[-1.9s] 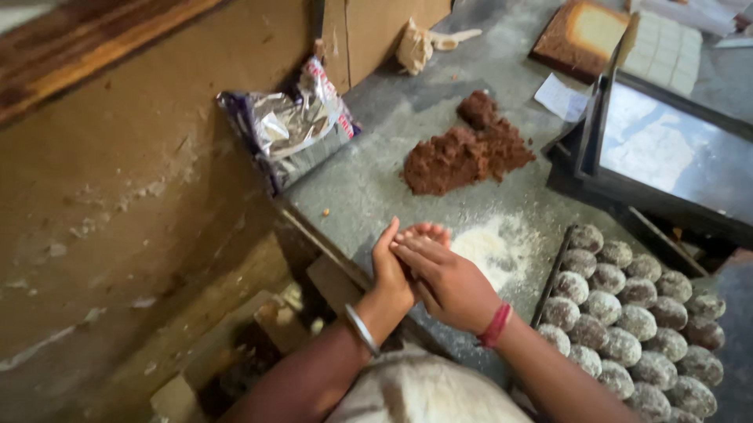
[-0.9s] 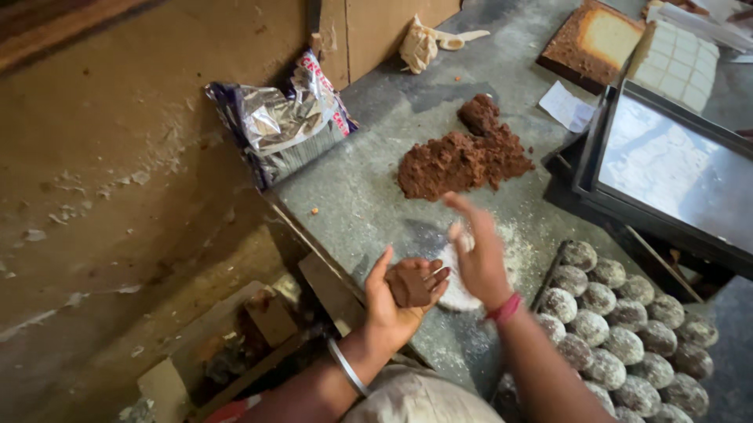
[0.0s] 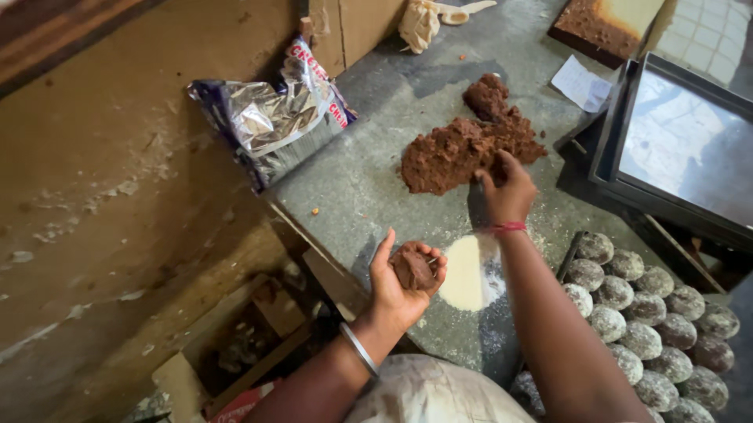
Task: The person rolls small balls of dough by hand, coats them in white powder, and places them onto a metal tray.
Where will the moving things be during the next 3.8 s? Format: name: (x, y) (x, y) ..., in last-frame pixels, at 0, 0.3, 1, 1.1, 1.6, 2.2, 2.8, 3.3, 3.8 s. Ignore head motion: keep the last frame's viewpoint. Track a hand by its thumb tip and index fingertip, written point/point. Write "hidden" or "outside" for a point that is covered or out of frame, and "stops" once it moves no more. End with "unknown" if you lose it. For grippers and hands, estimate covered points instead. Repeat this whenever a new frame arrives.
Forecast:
chocolate dough ball: (413, 267) (413, 263) (429, 259) (422, 264) (416, 254) (447, 274) (458, 300) (500, 309) (492, 353)
left hand: (390, 229)/(419, 249) (391, 226)/(421, 246) (406, 222)/(441, 241) (399, 225)/(433, 243) (390, 219)/(425, 232) (444, 232)/(472, 237) (445, 257)/(486, 251) (482, 278)/(515, 229) (465, 282)/(523, 173)
right hand: (482, 175)/(502, 158) (498, 169)/(502, 161) (509, 148)/(510, 139) (495, 151)/(502, 147) (509, 174)/(501, 162) (443, 284)/(450, 249) (457, 309)/(452, 281) (567, 298)/(587, 200) (525, 348)/(557, 286)

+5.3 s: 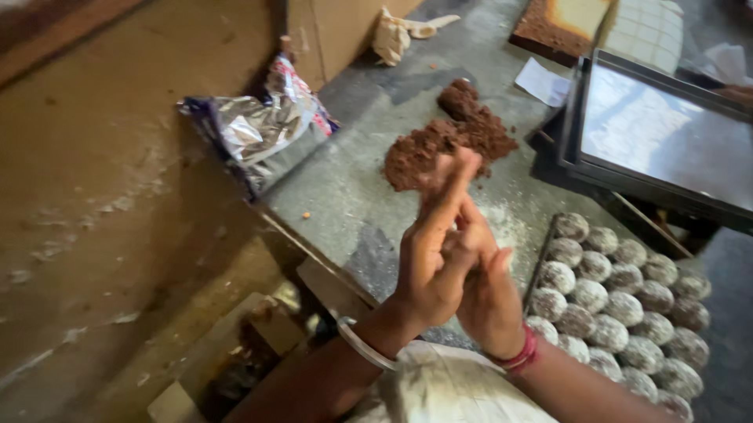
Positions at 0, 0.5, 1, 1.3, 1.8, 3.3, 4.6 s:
chocolate dough ball: hidden (465, 268) (463, 264) (462, 266) (467, 264) (467, 268) (480, 245)
left hand: (473, 243)/(470, 170) (456, 218)/(439, 164) (455, 226)/(418, 169) (454, 232)/(422, 173) (454, 228)/(426, 174) (456, 226)/(437, 180) (433, 242)/(464, 191)
right hand: (510, 244)/(452, 187) (479, 251)/(484, 201) (468, 248)/(475, 207) (461, 251)/(476, 207) (463, 253)/(478, 208) (465, 256)/(466, 227) (514, 198)/(491, 176)

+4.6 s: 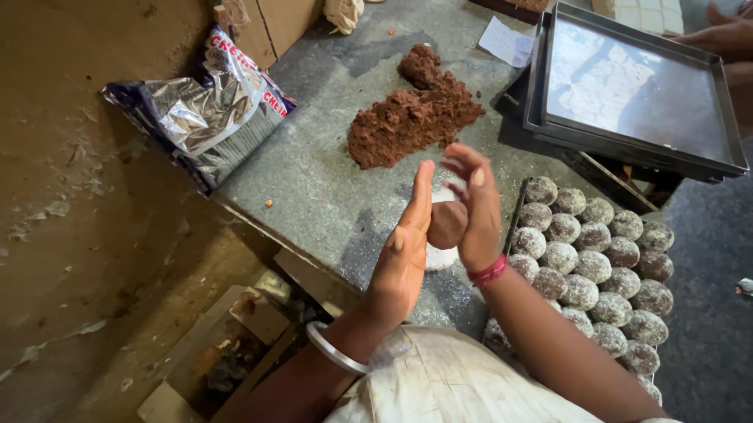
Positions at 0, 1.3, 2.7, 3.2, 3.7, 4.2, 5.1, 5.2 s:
chocolate dough ball: (446, 224) (425, 232) (433, 246) (438, 224) (444, 252) (444, 243) stops
left hand: (390, 229)/(425, 169) (397, 230)/(397, 156) (420, 222)/(403, 167) (414, 222)/(402, 178) (410, 227)/(402, 185) stops
right hand: (479, 172)/(455, 150) (446, 212)/(410, 186) (430, 221)/(426, 223) (455, 207)/(432, 200) (442, 232)/(441, 228) (460, 212)/(430, 219) (459, 212)/(439, 218) (449, 223)/(443, 222)

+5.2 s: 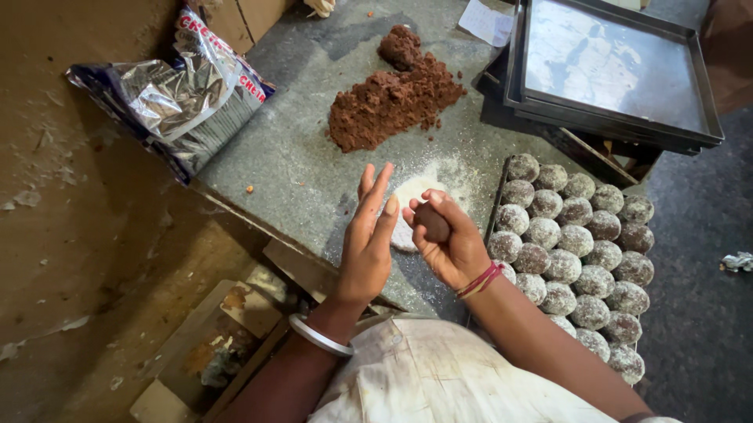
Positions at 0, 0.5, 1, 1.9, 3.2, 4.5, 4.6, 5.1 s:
chocolate dough ball: (433, 222) (437, 228) (409, 225) (413, 233) (418, 256) (445, 192) (468, 169) (466, 195)
left hand: (393, 201)/(391, 165) (395, 206)/(395, 174) (375, 187)/(396, 172) (347, 180)/(403, 127) (381, 194)/(380, 102) (362, 201)/(412, 139) (333, 200)/(382, 128) (358, 195)/(376, 161)
right hand: (437, 200)/(432, 199) (452, 190)/(431, 209) (464, 189)/(428, 153) (446, 241)/(434, 157) (460, 232)/(501, 178) (431, 179)/(446, 124) (505, 138)/(456, 135) (469, 165)/(462, 166)

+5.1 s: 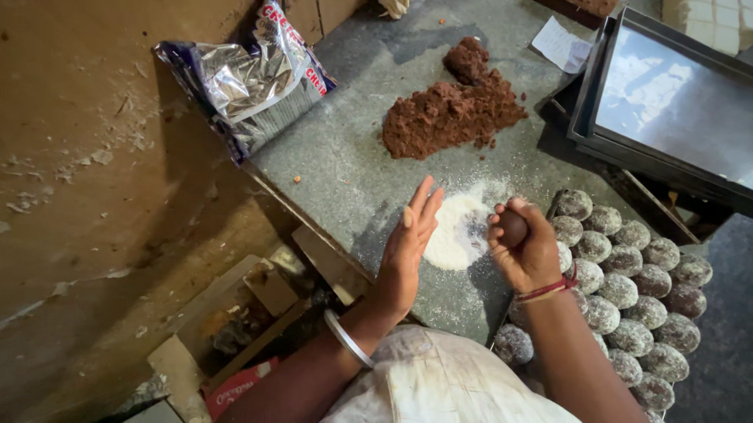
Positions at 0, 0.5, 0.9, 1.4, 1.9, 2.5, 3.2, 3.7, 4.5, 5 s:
chocolate dough ball: (509, 228) (488, 245) (467, 240) (475, 239) (466, 224) (472, 226) (447, 253) (458, 230) (458, 248) (505, 209)
left hand: (405, 213)/(427, 180) (389, 209)/(410, 179) (391, 211)/(412, 182) (393, 214)/(412, 186) (382, 217)/(401, 189) (367, 220)/(384, 191) (381, 221)/(396, 192) (378, 223)/(393, 195) (362, 227)/(377, 197) (368, 232)/(382, 200)
right hand: (518, 199)/(511, 198) (476, 260)/(481, 230) (458, 258)/(460, 227) (471, 258)/(479, 223) (470, 253)/(477, 217) (482, 235)/(493, 207) (444, 284)/(438, 260) (459, 297)/(466, 273) (488, 258)/(495, 236) (492, 230)/(509, 204)

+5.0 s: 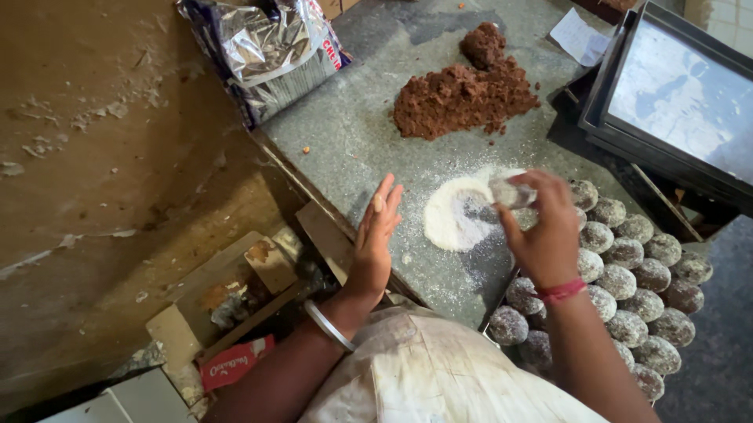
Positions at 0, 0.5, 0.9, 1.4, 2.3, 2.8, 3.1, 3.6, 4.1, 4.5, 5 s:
chocolate dough ball: (512, 190) (479, 212) (481, 208) (497, 217) outside (613, 261) (597, 216) (380, 172) (390, 168) stops
left hand: (376, 203)/(390, 175) (371, 201)/(387, 178) (382, 196)/(398, 176) (390, 189)/(407, 172) (536, 270)/(549, 288) (438, 219)/(460, 225) (352, 220)/(379, 213) (351, 222)/(372, 213) (324, 192)/(344, 192) (384, 201)/(403, 200) (352, 203)/(372, 200)
right hand: (497, 211)/(516, 186) (479, 230)/(499, 193) (477, 224)/(475, 195) (488, 231)/(494, 202) outside/(666, 415) (592, 269)/(627, 235) (581, 222)/(610, 189) (377, 182)/(380, 144) (539, 213)/(548, 200) (715, 277)/(692, 268) (642, 155)/(624, 148)

